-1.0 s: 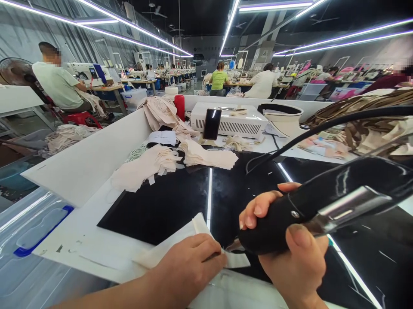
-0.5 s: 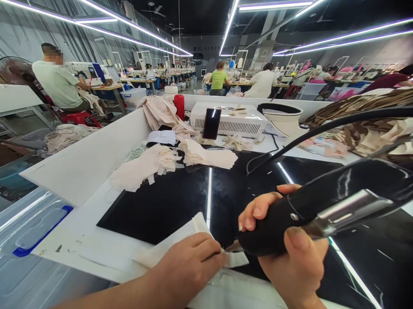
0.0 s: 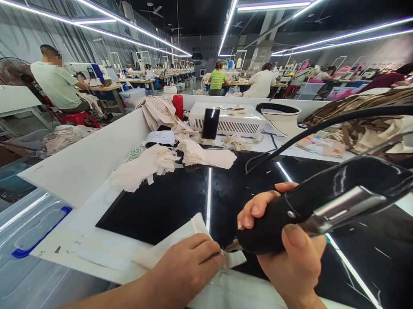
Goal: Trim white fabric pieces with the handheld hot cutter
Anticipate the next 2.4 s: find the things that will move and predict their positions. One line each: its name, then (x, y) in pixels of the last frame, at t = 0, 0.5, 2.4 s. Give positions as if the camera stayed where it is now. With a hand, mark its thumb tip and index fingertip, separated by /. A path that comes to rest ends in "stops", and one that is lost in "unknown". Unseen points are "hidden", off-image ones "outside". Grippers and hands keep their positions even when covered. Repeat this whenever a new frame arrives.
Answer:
black handheld hot cutter: (323, 204) (324, 207) (379, 158)
white fabric piece: (187, 239) (187, 239) (195, 248)
left hand: (214, 264)/(230, 260) (216, 264)/(230, 260) (204, 242)/(201, 224)
right hand: (288, 219)/(280, 190) (283, 222)/(279, 193) (222, 205)/(214, 201)

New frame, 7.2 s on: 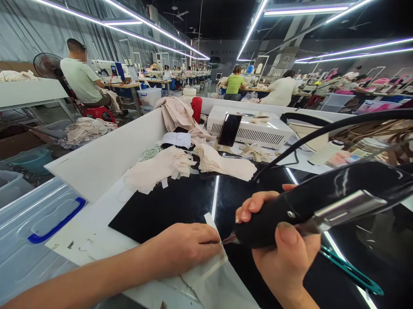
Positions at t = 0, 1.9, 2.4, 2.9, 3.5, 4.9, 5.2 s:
black handheld hot cutter: (323, 204) outside outside (378, 214) (308, 195) outside outside
white fabric piece: (213, 275) (217, 289) (216, 283) (213, 278) (210, 270) (217, 286) (224, 290)
left hand: (214, 249)/(222, 253) (206, 216)/(217, 222) (206, 227)/(215, 234) (205, 235)/(216, 239) (206, 242)/(218, 240) (204, 229)/(200, 236) (217, 228)/(207, 229)

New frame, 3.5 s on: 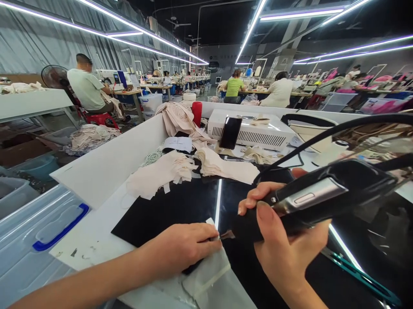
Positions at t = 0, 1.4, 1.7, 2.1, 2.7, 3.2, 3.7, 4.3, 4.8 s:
black handheld hot cutter: (313, 199) outside stops
white fabric piece: (214, 278) (222, 292) (227, 294) (212, 256) (214, 221) (227, 162) (226, 167) stops
left hand: (210, 249)/(222, 246) (208, 235)/(204, 242) (221, 234)/(210, 234) (206, 208)/(206, 227) (214, 176)/(206, 189) (213, 137)/(209, 139) unknown
right hand: (253, 199)/(297, 173) (277, 259)/(282, 233) (222, 240)/(223, 252) (213, 215)/(214, 230) (212, 189)/(206, 192) (247, 161)/(245, 166) (251, 167)/(255, 161) (238, 181)/(235, 178) (211, 198)/(210, 190)

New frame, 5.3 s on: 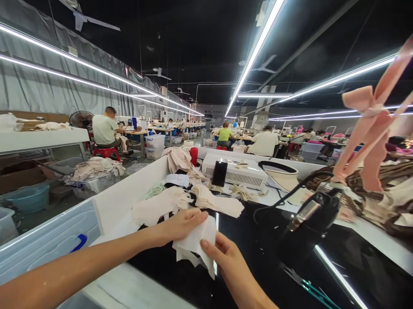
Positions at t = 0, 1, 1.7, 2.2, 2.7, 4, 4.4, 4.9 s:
black handheld hot cutter: (310, 225) (310, 225) (310, 225) (310, 225) hidden (294, 257) (293, 257) (289, 254)
white fabric piece: (197, 240) (192, 235) (196, 257) (199, 256) (203, 262) stops
right hand: (202, 241)/(193, 237) (200, 249)/(211, 265) (233, 247)/(217, 237) unknown

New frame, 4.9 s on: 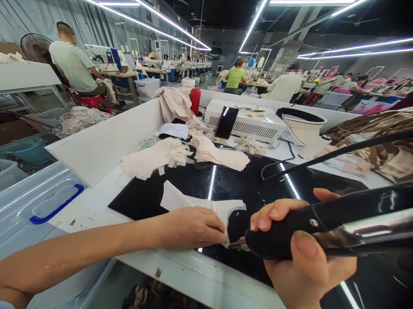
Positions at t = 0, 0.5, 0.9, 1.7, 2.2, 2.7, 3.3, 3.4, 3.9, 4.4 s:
black handheld hot cutter: (336, 227) (332, 225) (331, 222) (332, 223) (329, 222) (331, 221) (331, 219) (333, 222) (389, 215) (362, 195)
white fabric piece: (201, 209) (201, 208) (200, 208) (201, 207) (199, 207) (200, 208) (199, 207) (200, 207) (193, 220) (189, 225)
left hand: (221, 242)/(227, 246) (221, 241)/(226, 245) (221, 242)/(225, 246) (220, 239)/(224, 246) (219, 240)/(224, 247) (220, 241)/(224, 248) (220, 242)/(227, 245) (220, 243)/(228, 242) (221, 268)/(225, 262) (236, 240)/(242, 233)
right hand: (294, 223)/(318, 191) (293, 221)/(317, 191) (295, 219)/(318, 189) (291, 219)/(314, 189) (292, 218)/(316, 191) (288, 215)/(314, 189) (284, 214)/(310, 187) (285, 218)/(310, 189) (334, 204)/(364, 183) (304, 192)/(332, 176)

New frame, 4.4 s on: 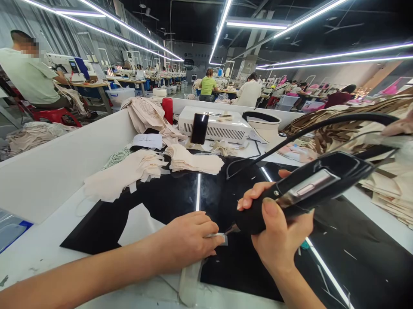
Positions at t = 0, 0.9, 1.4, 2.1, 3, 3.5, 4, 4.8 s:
black handheld hot cutter: (303, 191) (308, 189) (318, 196) (313, 201) (306, 199) (307, 199) (300, 193) (297, 194)
left hand: (217, 250)/(222, 241) (214, 250)/(216, 239) (214, 250)/(216, 238) (200, 237)/(211, 243) (198, 239)/(204, 248) (194, 242)/(207, 248) (195, 242)/(211, 245) (195, 242)/(212, 246)
right hand: (261, 195)/(282, 175) (265, 192)/(286, 174) (269, 198)/(289, 176) (264, 203)/(285, 180) (263, 200)/(287, 179) (264, 201)/(286, 179) (258, 197)/(278, 176) (257, 196)/(277, 177)

